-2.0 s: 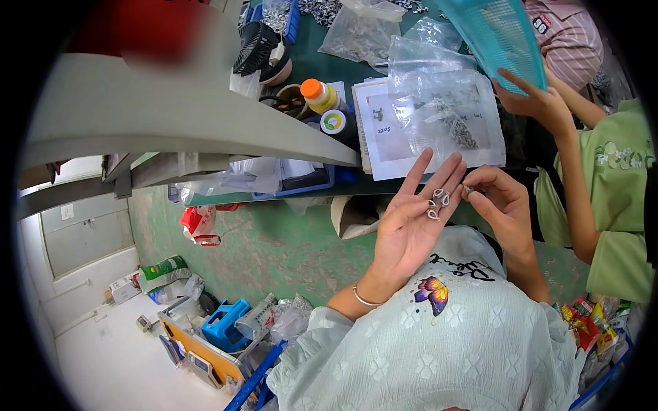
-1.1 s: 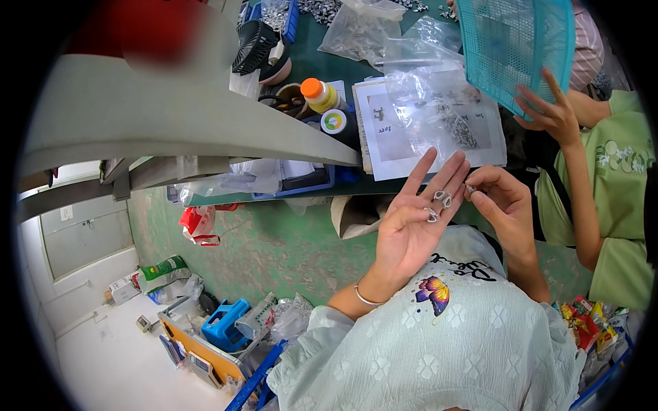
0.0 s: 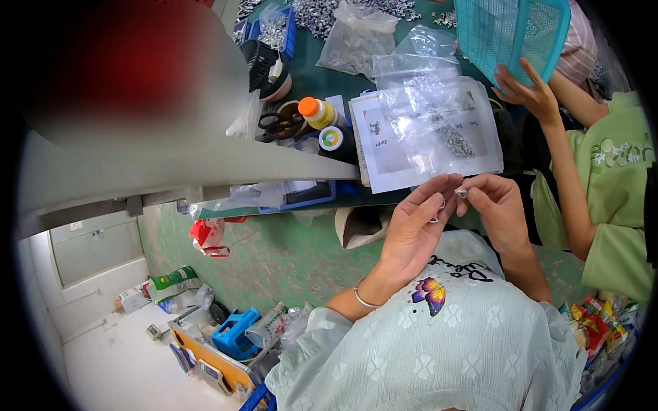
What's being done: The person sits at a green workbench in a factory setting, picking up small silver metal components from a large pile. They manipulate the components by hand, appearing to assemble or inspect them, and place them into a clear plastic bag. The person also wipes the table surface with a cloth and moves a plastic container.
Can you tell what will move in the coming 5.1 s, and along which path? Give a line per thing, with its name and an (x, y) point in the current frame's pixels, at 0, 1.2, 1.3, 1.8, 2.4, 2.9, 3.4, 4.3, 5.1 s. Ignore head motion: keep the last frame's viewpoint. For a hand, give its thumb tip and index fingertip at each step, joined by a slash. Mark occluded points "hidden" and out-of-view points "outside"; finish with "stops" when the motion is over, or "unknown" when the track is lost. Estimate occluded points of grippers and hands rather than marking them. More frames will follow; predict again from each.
small silver metal component: (462, 192) (464, 180) (466, 178) (470, 164) (480, 160) (485, 158) (478, 126) (449, 191) (459, 212)
bunch of silver metal loops: (438, 211) (455, 195) (457, 192) (398, 128) hidden hidden hidden hidden hidden
left hand: (438, 197)/(446, 175) (451, 182)/(457, 173) (454, 179)/(461, 171) (391, 116)/(390, 104) (329, 59)/(328, 53) (276, 40)/(274, 42) (405, 40)/(404, 31) (441, 193)/(443, 185) (452, 214)/(456, 204)
right hand: (469, 195)/(460, 190) (467, 191)/(471, 173) (470, 189)/(475, 172) (473, 173)/(474, 165) (483, 163)/(483, 157) (488, 162)/(488, 157) (479, 128)/(477, 126) (450, 201)/(450, 194) (464, 221)/(465, 211)

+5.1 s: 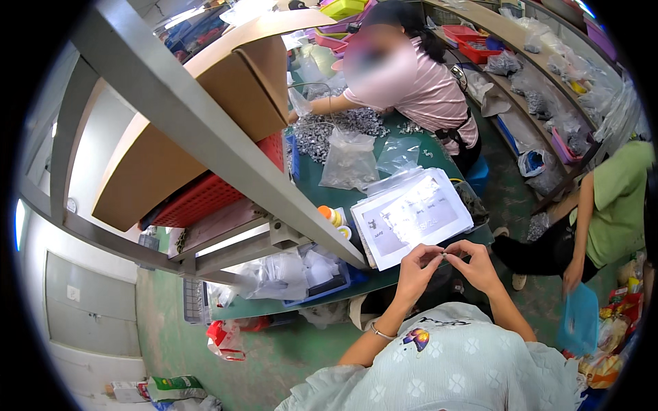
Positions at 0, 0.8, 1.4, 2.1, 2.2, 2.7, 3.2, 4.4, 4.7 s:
small silver metal component: (444, 254) (501, 197) (516, 165) (476, 146) (462, 138) (360, 101) (351, 92) (524, 89) (523, 81)
left hand: (440, 257)/(440, 250) (498, 199)/(498, 200) (515, 168)/(513, 170) (476, 150)/(476, 151) (460, 141)/(460, 142) (359, 102)/(359, 103) (352, 93)/(350, 96) (523, 90)/(522, 91) (523, 81)/(522, 82)
right hand: (449, 257)/(448, 251) (507, 198)/(504, 196) (521, 164)/(518, 163) (479, 142)/(476, 141) (469, 137)/(465, 136) (474, 152)/(471, 152) (485, 158)/(485, 158) (526, 90)/(524, 89) (526, 83)/(524, 81)

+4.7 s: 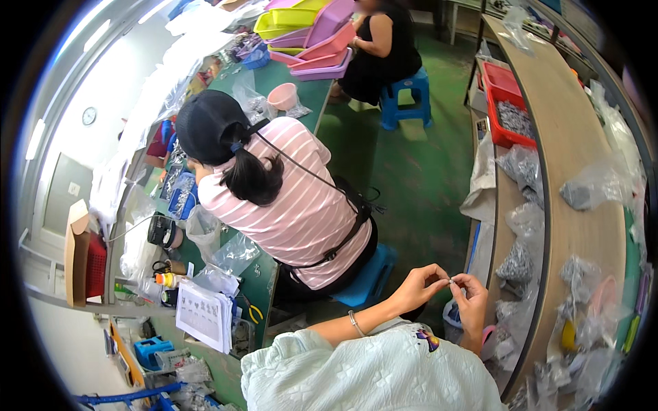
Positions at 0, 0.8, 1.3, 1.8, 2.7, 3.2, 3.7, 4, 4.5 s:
small silver metal component: (450, 281) (385, 122) (346, 115) (328, 116) (247, 120) (252, 129) (265, 104) (268, 100) (270, 101)
left hand: (446, 281)/(445, 280) (386, 125)/(385, 126) (347, 117)/(347, 119) (328, 117)/(329, 118) (329, 135)/(327, 138) (330, 141)/(327, 144) (331, 140)/(329, 143) stops
right hand: (452, 286)/(454, 280) (389, 120)/(387, 119) (349, 111)/(347, 114) (330, 112)/(330, 115) (248, 118)/(249, 121) (253, 126)/(253, 128) (266, 103)/(266, 104) (269, 98)/(269, 100) (271, 100)/(271, 102)

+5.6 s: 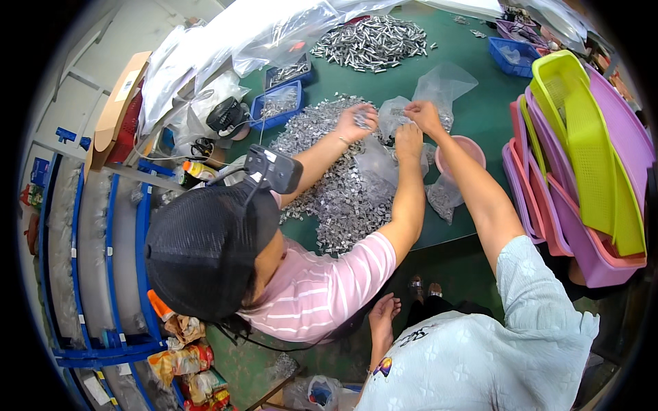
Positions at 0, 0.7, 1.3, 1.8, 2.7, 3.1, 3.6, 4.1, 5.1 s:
left hand: (391, 300)/(393, 295) (393, 300)/(393, 295) (408, 319)/(420, 307) (351, 409)/(334, 399) (228, 350)/(236, 341) (194, 334)/(188, 325) (167, 359)/(168, 353) outside outside
right hand: (406, 112)/(408, 109) (433, 99)/(428, 96) (401, 362)/(398, 360) (343, 373)/(346, 382) (227, 350)/(224, 345) (198, 318)/(198, 322) (160, 366)/(163, 366) (189, 407)/(194, 408) outside

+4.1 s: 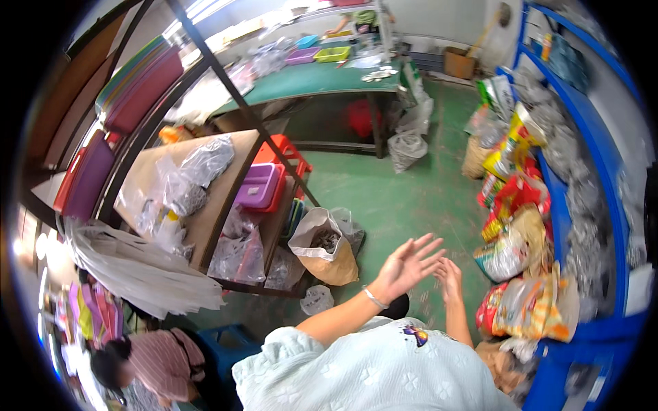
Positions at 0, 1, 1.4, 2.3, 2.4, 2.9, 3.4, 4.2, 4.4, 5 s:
clear plastic container: hidden (371, 51) (371, 51) (355, 45) (343, 53) (311, 85) (286, 115) (291, 117) (288, 113) (283, 106)
white work glove: (379, 74) (379, 74) (379, 74) (379, 74) (379, 74) (380, 79) (353, 70) (307, 70) (287, 92) (285, 76)
left hand: (412, 240)/(432, 234) (327, 119)/(330, 122) (310, 127)/(313, 130) (322, 69)/(324, 74) (326, 66)/(328, 74) (303, 90)/(305, 93) (282, 123)/(282, 125) (292, 127)/(291, 129) (290, 123)/(290, 125) (282, 118)/(285, 120)
right hand: (447, 258)/(438, 258) (376, 88)/(381, 79) (378, 59)/(384, 64) (373, 51)/(374, 54) (362, 59)/(364, 63) (381, 77)/(388, 74) (356, 65)/(358, 62) (305, 73)/(306, 68) (290, 93)/(285, 92) (285, 79)/(282, 77)

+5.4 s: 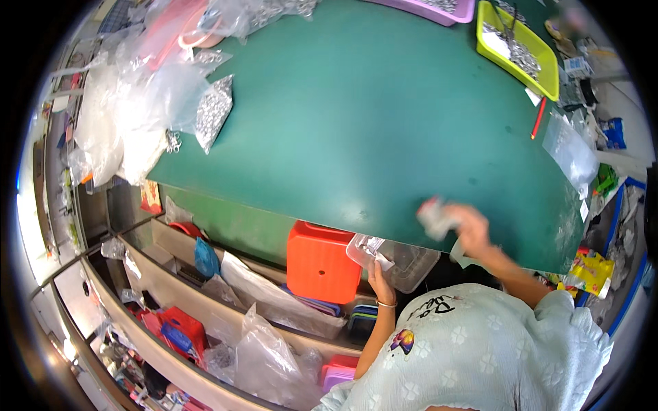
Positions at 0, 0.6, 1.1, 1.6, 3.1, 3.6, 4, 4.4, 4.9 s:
clear plastic container: (393, 261) (386, 260) (392, 262) (381, 261) (590, 159) (587, 124) (608, 135) hidden hidden
white work glove: (444, 225) (416, 275) (481, 159) (351, 75) (577, 226) (576, 222) (564, 211) (557, 184) (561, 239)
left hand: (375, 263)/(378, 254) (376, 263)/(379, 255) (367, 260)/(375, 250) (358, 268)/(366, 260) (566, 127)/(560, 130) (568, 99)/(558, 85) (548, 201)/(555, 188) (358, 240)/(357, 235) (325, 309)/(325, 305)
right hand: (460, 221)/(450, 213) (428, 262)/(419, 256) (455, 177)/(460, 153) (336, 95)/(322, 83) (542, 221)/(551, 213) (541, 222)/(548, 214) (546, 217)/(551, 209) (544, 184)/(553, 178) (398, 234)/(391, 226)

